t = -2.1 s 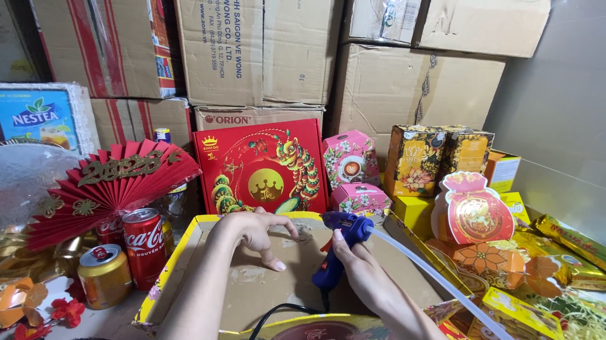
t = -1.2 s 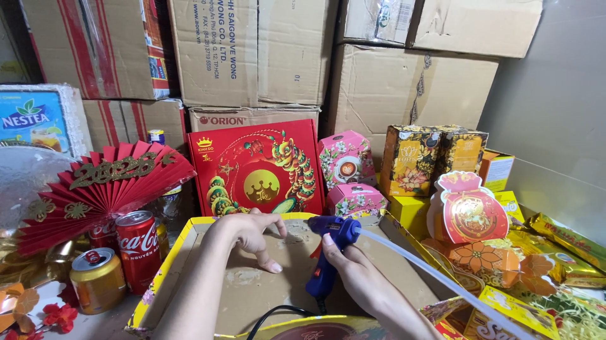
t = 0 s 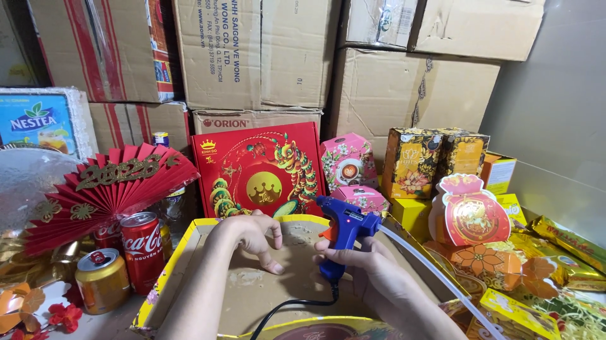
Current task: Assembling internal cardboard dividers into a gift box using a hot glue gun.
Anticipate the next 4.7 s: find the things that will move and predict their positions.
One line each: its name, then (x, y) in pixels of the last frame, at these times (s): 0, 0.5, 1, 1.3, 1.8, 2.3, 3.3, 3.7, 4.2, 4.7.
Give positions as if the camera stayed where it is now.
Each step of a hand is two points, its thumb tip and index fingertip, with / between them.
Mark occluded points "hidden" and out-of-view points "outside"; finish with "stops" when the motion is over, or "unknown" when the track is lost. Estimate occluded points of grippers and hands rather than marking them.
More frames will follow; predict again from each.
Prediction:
blue hot glue gun: (346, 229) (342, 233) (346, 234) (342, 239) (336, 243) (314, 235) (304, 231) (308, 232) (323, 230) (326, 232)
left hand: (277, 273)/(277, 249) (279, 272)/(280, 240) (280, 272)/(282, 236) (281, 271)/(291, 221) (281, 269)/(289, 207) (277, 269)/(284, 207) (265, 263)/(282, 208) (268, 264)/(281, 206) (274, 268)/(281, 206) (273, 268)/(281, 207)
right hand: (324, 253)/(322, 242) (321, 267)/(319, 241) (325, 255)/(316, 252) (324, 261)/(322, 249) (320, 261)/(319, 256) (304, 250)/(299, 254) (292, 239)/(290, 253) (296, 238)/(293, 251) (310, 236)/(309, 249) (315, 234)/(311, 252)

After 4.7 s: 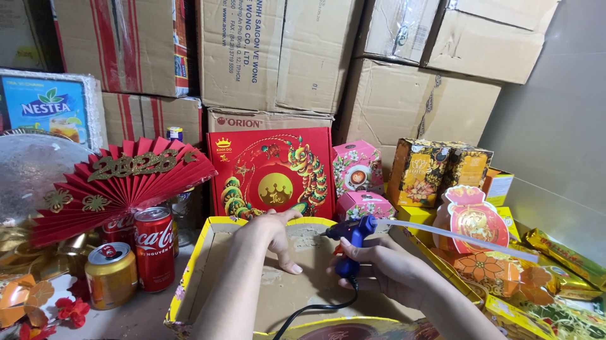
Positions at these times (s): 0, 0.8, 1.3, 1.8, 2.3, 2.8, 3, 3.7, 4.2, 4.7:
blue hot glue gun: (352, 238) (361, 233) (380, 237) (379, 237) (371, 240) (368, 242) (370, 235) (376, 231) (384, 223) (385, 222)
left hand: (295, 271)/(299, 211) (296, 272)/(302, 212) (297, 270)/(311, 209) (293, 264)/(308, 210) (301, 272)/(310, 209) stops
right hand: (342, 240)/(336, 258) (350, 238)/(342, 249) (372, 233)/(361, 239) (367, 235)/(357, 241) (359, 241)/(352, 239) (354, 244)/(349, 246) (353, 247)/(350, 248) (365, 248)/(366, 252) (373, 249)/(380, 256) (370, 246)/(381, 258)

